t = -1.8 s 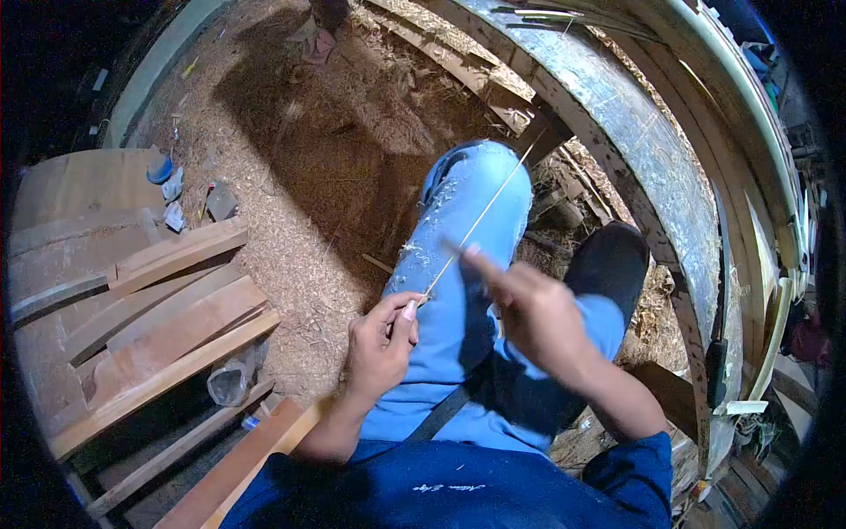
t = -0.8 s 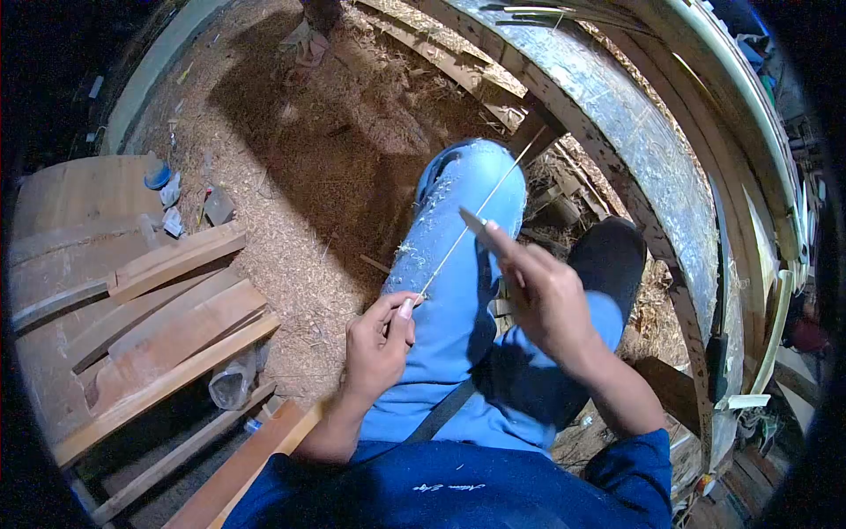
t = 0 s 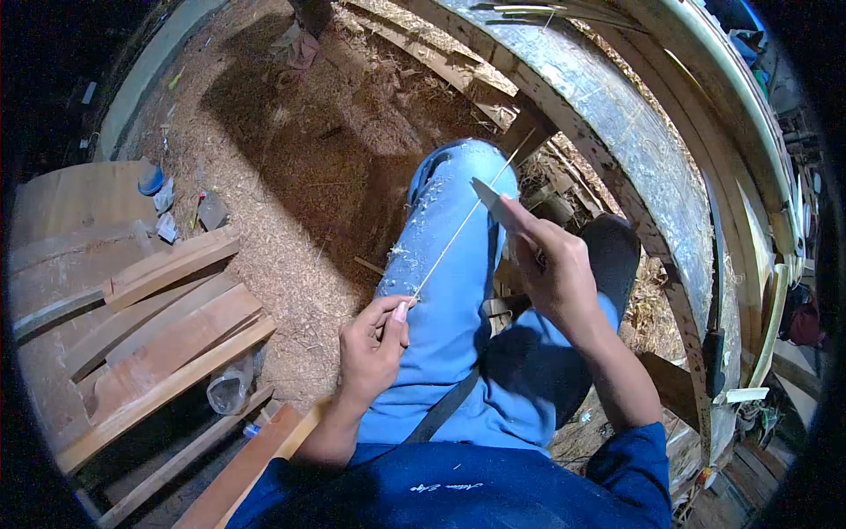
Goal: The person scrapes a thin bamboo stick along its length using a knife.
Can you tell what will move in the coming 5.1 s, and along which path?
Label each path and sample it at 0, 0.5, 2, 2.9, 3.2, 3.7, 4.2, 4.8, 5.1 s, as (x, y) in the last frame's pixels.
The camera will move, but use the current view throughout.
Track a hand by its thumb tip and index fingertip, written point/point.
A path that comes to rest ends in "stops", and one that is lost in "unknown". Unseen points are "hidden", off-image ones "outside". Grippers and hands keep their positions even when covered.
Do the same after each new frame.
thin bamboo stick: (469, 216) (468, 215) (468, 216) (451, 232) (457, 228) (452, 234) (450, 233) (454, 230) (456, 229)
small knife: (506, 218) (492, 224) (483, 250) (504, 216) (495, 241) (520, 200) (484, 241) (474, 259) (476, 253)
left hand: (403, 310)/(412, 303) (402, 309)/(411, 302) (402, 309)/(411, 307) (383, 318)/(386, 313) (407, 293)/(404, 296) (407, 301)/(406, 306) (399, 300)/(403, 304) stops
right hand: (518, 246)/(504, 199) (515, 270)/(490, 211) (511, 283)/(475, 229) (524, 251)/(500, 191) (523, 275)/(494, 218) (528, 231)/(515, 175) (509, 271)/(484, 220) (503, 294)/(474, 238) (506, 288)/(475, 235)

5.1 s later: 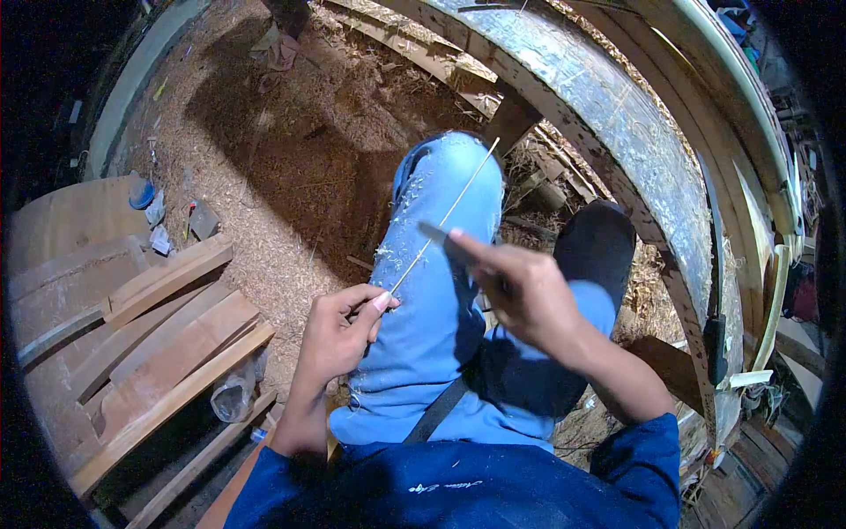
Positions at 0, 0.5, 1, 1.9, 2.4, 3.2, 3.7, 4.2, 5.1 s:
thin bamboo stick: (440, 226) (444, 223) (444, 223) (445, 226) (445, 223) (445, 222) (441, 222) (430, 242) (408, 284)
small knife: (461, 251) (463, 252) (478, 235) (455, 263) (489, 214) (489, 215) (465, 251) (500, 208) (470, 194)
left hand: (386, 298)/(395, 306) (390, 296)/(398, 304) (391, 298)/(397, 300) (391, 295)/(398, 303) (392, 288)/(400, 303) (391, 287)/(399, 304) (388, 289)/(397, 304) (377, 309)/(382, 322) (400, 309)/(400, 317)
right hand: (494, 285)/(458, 232) (489, 280)/(459, 237) (501, 288)/(474, 221) (488, 304)/(450, 250) (507, 253)/(491, 186) (506, 258)/(483, 197) (499, 287)/(463, 230) (511, 242)/(502, 185) (481, 204)/(486, 187)

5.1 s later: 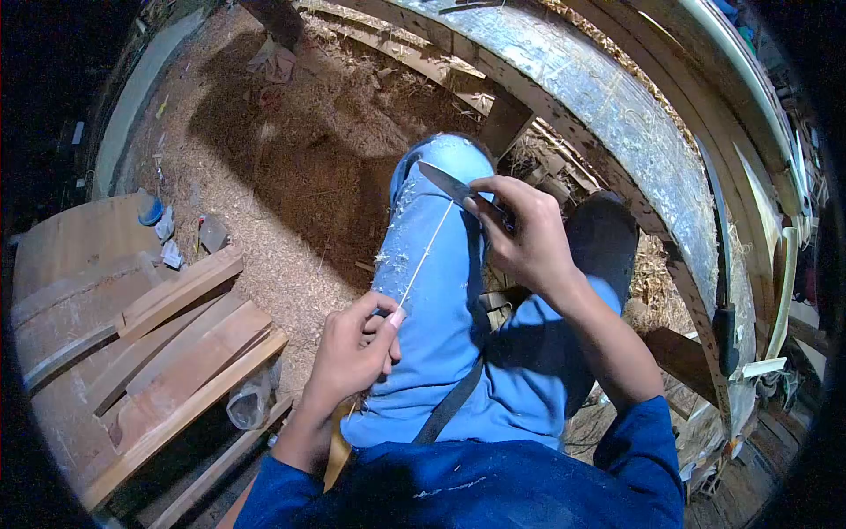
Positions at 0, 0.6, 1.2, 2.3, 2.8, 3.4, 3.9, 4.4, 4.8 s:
thin bamboo stick: (408, 288) (431, 262) (430, 257) (427, 261) stops
small knife: (464, 196) (476, 196) (447, 230) (452, 231) (466, 216) (450, 233) (439, 257) (463, 231) (461, 227)
left hand: (401, 313)/(403, 320) (429, 272)/(427, 282) (428, 266)/(432, 274) (420, 269)/(430, 278) (420, 269)/(428, 281) (423, 275)/(430, 278) stops
right hand: (475, 205)/(479, 188) (492, 221)/(470, 175) (471, 258)/(440, 214) (478, 261)/(442, 216) (483, 247)/(461, 199) (467, 259)/(442, 217) (466, 273)/(433, 237) (479, 255)/(449, 214) (470, 247)/(448, 205)

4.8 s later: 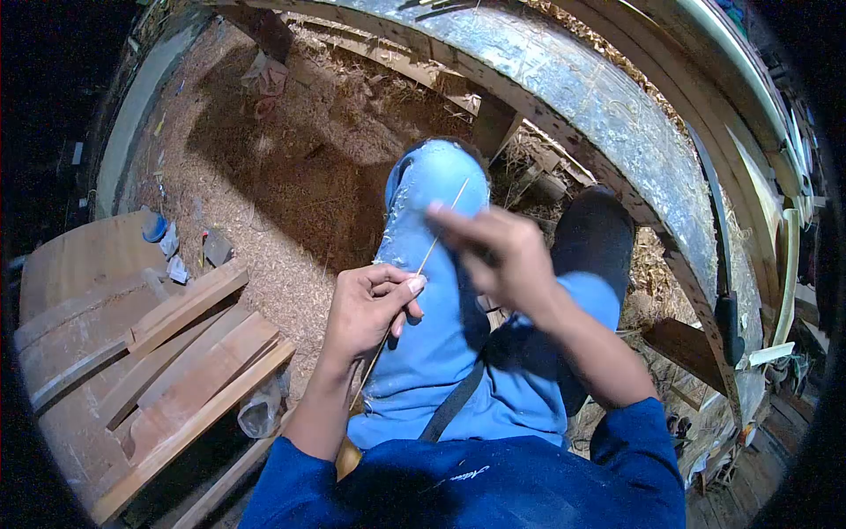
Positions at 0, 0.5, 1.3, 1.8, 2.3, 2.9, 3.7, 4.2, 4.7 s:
thin bamboo stick: (419, 270) (412, 271) (695, 105) (626, 87) (604, 81) (595, 80) (587, 81) (561, 86) (534, 108)
small knife: (451, 230) (511, 185) (795, 164) (745, 174) (722, 161) (722, 160) (732, 170) (726, 153) (718, 141)
left hand: (420, 280)/(420, 285) (411, 280)/(415, 284) (651, 102)/(650, 86) (470, 50)/(468, 44) (421, 43)/(445, 40) (415, 41)/(441, 41) (415, 86)/(437, 86) (374, 215)/(376, 195) (308, 123)/(328, 116)
right hand: (462, 250)/(436, 210) (508, 200)/(514, 150) (785, 120)/(755, 112) (740, 144)/(723, 133) (714, 135)/(696, 122) (713, 131)/(693, 124) (725, 137)/(711, 134) (716, 123)/(699, 123) (697, 115)/(682, 103)

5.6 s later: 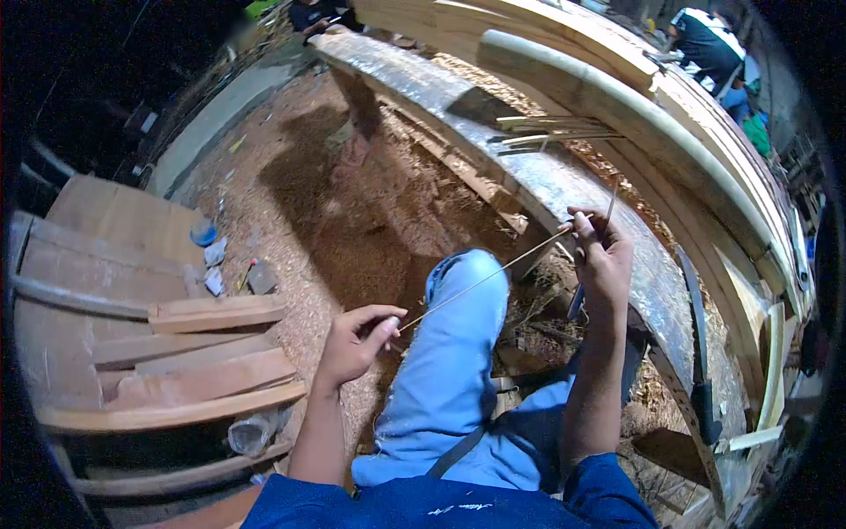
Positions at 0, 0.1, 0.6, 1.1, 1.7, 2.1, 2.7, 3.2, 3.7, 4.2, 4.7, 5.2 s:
thin bamboo stick: (485, 279) (469, 286) (457, 296) (444, 291) (468, 312) (468, 312) (464, 327) (464, 319) (462, 317) (459, 323) (442, 344) (461, 323)
small knife: (604, 229) (589, 221) (527, 235) (525, 303) (455, 337) (470, 332) (467, 333) (445, 357) (477, 299) (452, 339) (502, 272) (455, 355)
left hand: (392, 323)/(401, 311) (396, 333)/(399, 320) (405, 364)/(408, 372) (419, 366)/(422, 362) (449, 344)/(451, 348) (444, 357)/(446, 360) (440, 371)/(440, 370) (435, 372)/(436, 368) (435, 375)/(436, 372) (430, 385)/(430, 384) (397, 407)/(400, 405) (436, 360)/(436, 356)
right hand: (579, 217)/(569, 215) (559, 214)/(552, 210) (505, 244)/(522, 210) (520, 316)/(518, 294) (485, 371)/(459, 339) (492, 364)/(474, 333) (492, 364)/(470, 329) (484, 375)/(444, 351) (498, 327)/(478, 291) (489, 358)/(451, 337) (504, 307)/(498, 281) (474, 380)/(472, 352)

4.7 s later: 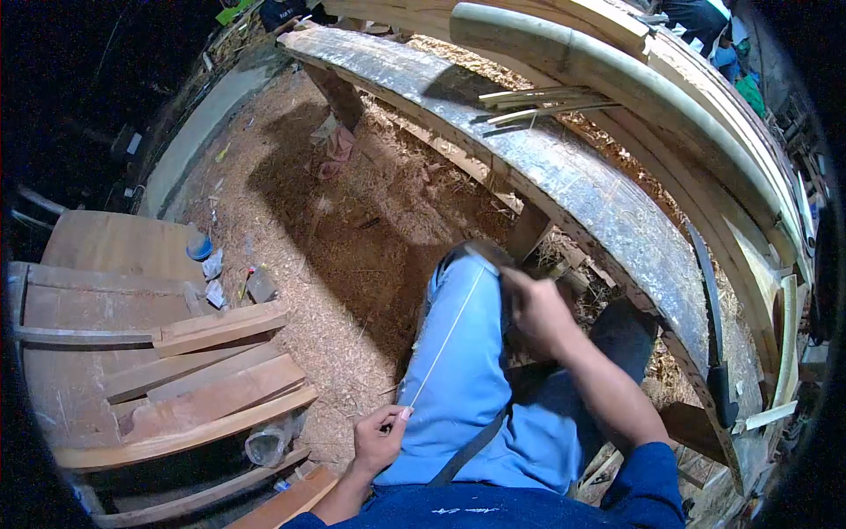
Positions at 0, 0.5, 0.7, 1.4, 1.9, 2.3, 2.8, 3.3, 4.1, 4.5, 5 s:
thin bamboo stick: (444, 343) (461, 320) (470, 313) (464, 319) (459, 325) (456, 333) (450, 338) (448, 339) (465, 324) (463, 322) (458, 328)
small knife: (500, 262) (458, 354) (474, 340) (482, 310) (463, 352) (470, 321) (495, 293) (516, 278) (468, 344) (469, 334) (458, 351)
left hand: (403, 413)/(407, 410) (439, 361)/(439, 357) (445, 359)/(444, 359) (435, 374)/(434, 372) (430, 388)/(427, 386) (425, 399)/(422, 397) (411, 412)/(409, 408) (413, 405)/(415, 399) (442, 372)/(442, 370) (441, 373)/(441, 372) (429, 385)/(429, 383)
right hand: (506, 299)/(496, 273) (480, 378)/(476, 349) (485, 350)/(504, 339) (484, 323)/(507, 327) (468, 361)/(497, 357) (476, 334)/(505, 336) (496, 301)/(517, 314) (518, 290)/(532, 312) (474, 359)/(496, 362) (476, 348)/(499, 352) (468, 363)/(490, 364)

